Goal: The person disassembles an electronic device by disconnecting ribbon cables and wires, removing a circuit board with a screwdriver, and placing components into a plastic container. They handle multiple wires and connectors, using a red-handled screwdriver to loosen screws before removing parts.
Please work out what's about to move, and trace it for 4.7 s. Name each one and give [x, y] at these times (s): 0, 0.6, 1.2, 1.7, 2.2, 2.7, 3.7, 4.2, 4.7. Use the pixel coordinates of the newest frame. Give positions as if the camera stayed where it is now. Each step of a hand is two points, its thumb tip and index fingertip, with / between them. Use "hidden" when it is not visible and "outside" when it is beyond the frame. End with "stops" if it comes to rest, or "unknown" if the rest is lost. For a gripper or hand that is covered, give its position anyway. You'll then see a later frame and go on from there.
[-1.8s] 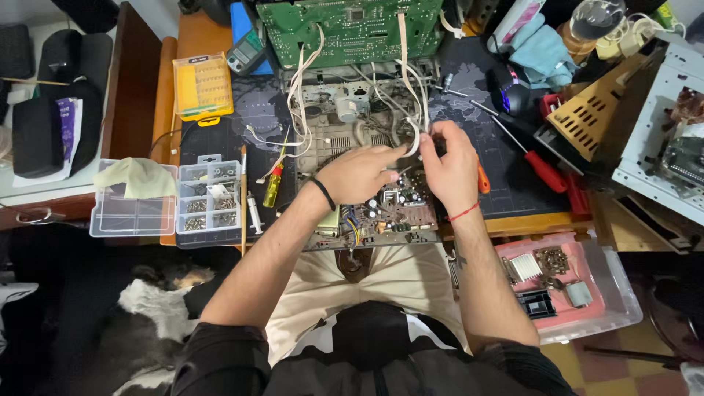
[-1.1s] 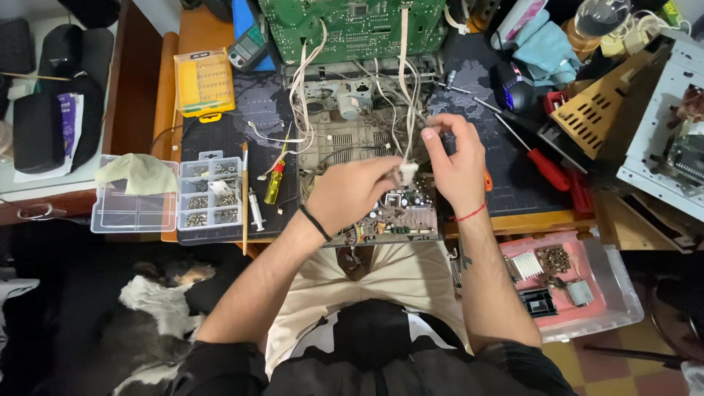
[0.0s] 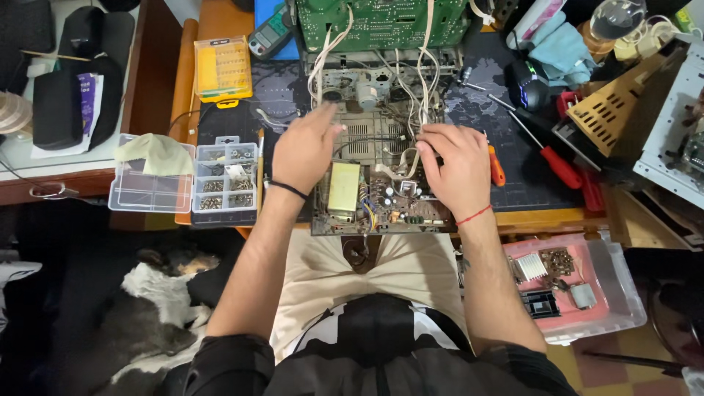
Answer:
left hand: [341, 124]/[338, 106] [312, 118]/[314, 105] [341, 118]/[341, 121] [339, 119]/[336, 107] [326, 127]/[343, 108] [324, 123]/[345, 106] [321, 128]/[337, 107] [320, 130]/[335, 109] [318, 118]/[311, 106]
right hand: [416, 143]/[417, 140] [415, 151]/[413, 146] [411, 163]/[406, 159] [408, 163]/[402, 161] [402, 160]/[397, 160] [403, 162]/[399, 162] [410, 162]/[406, 164] [407, 168]/[401, 168] [392, 183]/[389, 179]

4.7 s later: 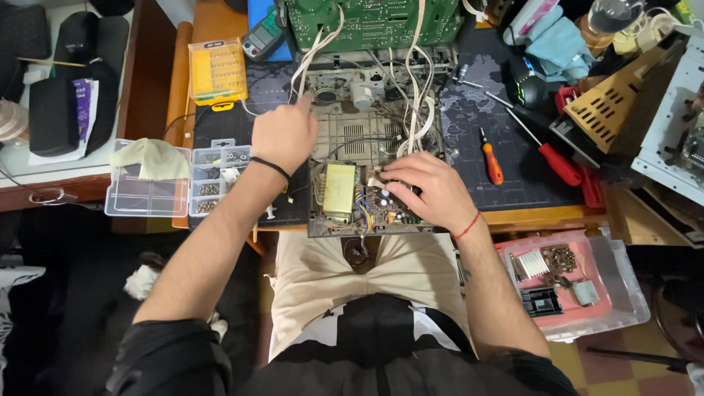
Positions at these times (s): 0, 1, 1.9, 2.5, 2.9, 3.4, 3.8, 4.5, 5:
left hand: [313, 119]/[307, 107] [310, 116]/[303, 92] [311, 115]/[296, 85] [320, 118]/[311, 90] [328, 103]/[332, 87] [334, 76]/[338, 72] [334, 73]/[342, 72] [338, 68]/[340, 68] [346, 68]/[339, 67]
right hand: [387, 184]/[385, 179] [390, 186]/[385, 181] [422, 153]/[419, 141] [421, 154]/[416, 146] [422, 155]/[417, 147] [424, 155]/[419, 150] stops

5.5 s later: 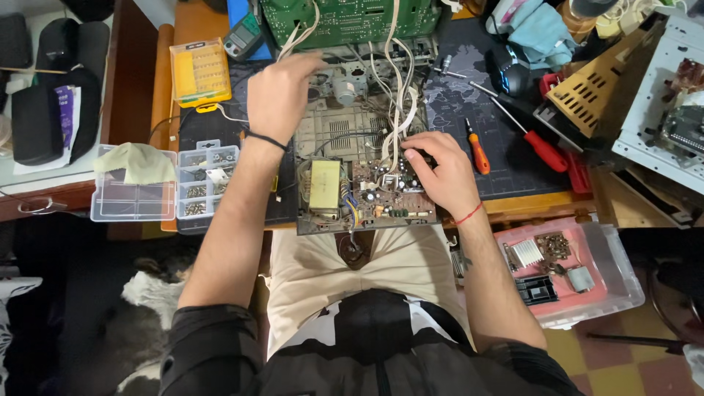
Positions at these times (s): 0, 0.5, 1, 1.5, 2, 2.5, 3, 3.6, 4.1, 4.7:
left hand: [304, 71]/[324, 69] [303, 120]/[309, 121] [311, 124]/[325, 113] [318, 125]/[318, 122] [323, 128]/[317, 124] [321, 131]/[319, 117] [323, 133]/[320, 117] [295, 116]/[293, 126] [320, 146]/[311, 124] [339, 220]/[330, 149]
right hand: [408, 152]/[403, 148] [409, 148]/[402, 148] [412, 147]/[404, 146] [414, 145]/[404, 150] [417, 144]/[405, 150] [416, 143]/[406, 149] [418, 141]/[406, 148] [418, 145]/[409, 151] [420, 148]/[410, 153] [398, 196]/[397, 160]

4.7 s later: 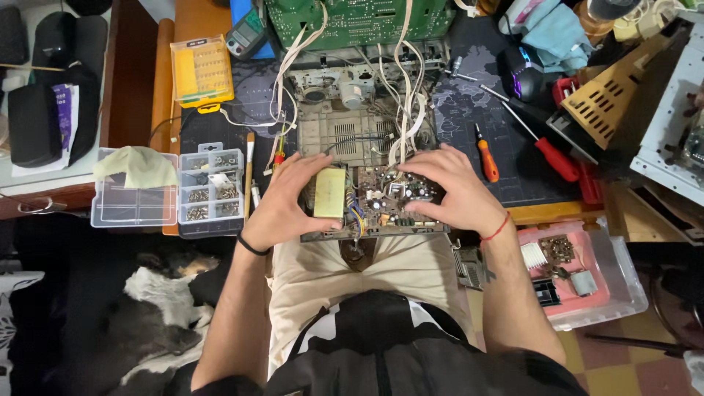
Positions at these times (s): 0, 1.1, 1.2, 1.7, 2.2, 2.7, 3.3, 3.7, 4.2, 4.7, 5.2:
brown circuit board: [399, 198] [406, 188] [407, 187] [403, 190] [395, 194] [409, 181] [400, 185] [399, 190] stops
left hand: [342, 228]/[333, 155] [335, 227]/[321, 164] [336, 228]/[321, 166] [334, 229]/[321, 167] [336, 229]/[321, 166] [336, 227]/[321, 166] [339, 230]/[313, 167] [344, 231]/[320, 170] [353, 237]/[329, 171] [351, 227]/[325, 164] [347, 220]/[322, 157]
right hand: [402, 205]/[402, 168] [406, 200]/[402, 155] [405, 197]/[400, 151] [402, 206]/[398, 156] [392, 211]/[393, 158] [409, 195]/[409, 138] [402, 198]/[402, 149] [402, 205]/[402, 147] [408, 205]/[414, 154] [403, 205]/[407, 158] [407, 120]/[412, 114]

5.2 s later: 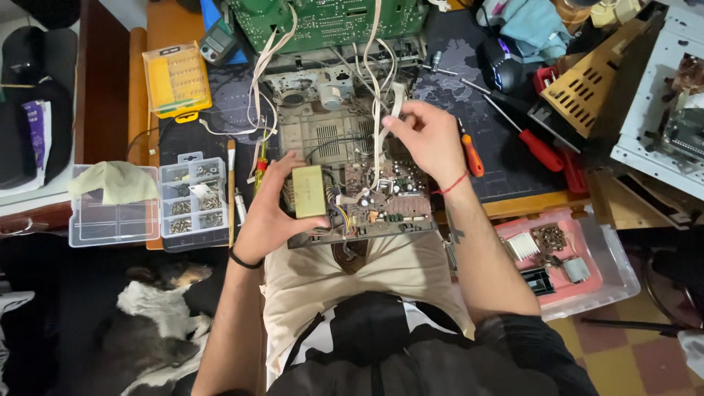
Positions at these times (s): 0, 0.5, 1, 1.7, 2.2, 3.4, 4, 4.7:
wide white ribbon cable: [394, 116] [412, 140] [392, 169] [420, 127] [420, 127] [386, 159] [336, 173] [357, 96]
left hand: [332, 224]/[304, 162] [327, 214]/[304, 144] [382, 173]/[371, 155] [388, 162]/[381, 152] [369, 125]/[378, 132] [377, 150]/[390, 139] [363, 159]/[375, 156] [331, 145]/[339, 132]
right hand: [389, 119]/[394, 112] [417, 135]/[417, 133] [394, 203]/[388, 203] [397, 175]/[394, 159] [402, 164]/[404, 146] [403, 163]/[407, 148] [401, 193]/[406, 160] [417, 168]/[416, 151]

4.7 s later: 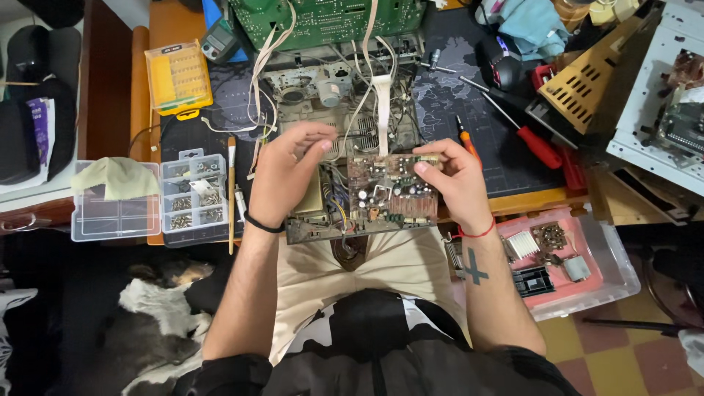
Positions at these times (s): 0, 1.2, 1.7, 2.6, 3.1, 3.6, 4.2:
brown circuit board: [394, 187] [393, 164] [392, 147] [372, 169] [384, 160] [384, 161] [364, 192]
yellow transformer: [309, 196] [304, 193] [295, 189] [276, 202] [287, 197] [292, 194] [293, 197]
left hand: [329, 141]/[337, 129] [335, 224]/[308, 163] [337, 218]/[294, 153] [319, 228]/[272, 166] [331, 221]/[286, 158] [330, 218]/[291, 158] [326, 219]/[292, 164]
right hand: [415, 165]/[414, 148] [419, 131]/[417, 116] [431, 101]/[419, 91] [407, 129]/[396, 119] [421, 121]/[409, 109] [417, 146]/[415, 115] [397, 218]/[400, 195]

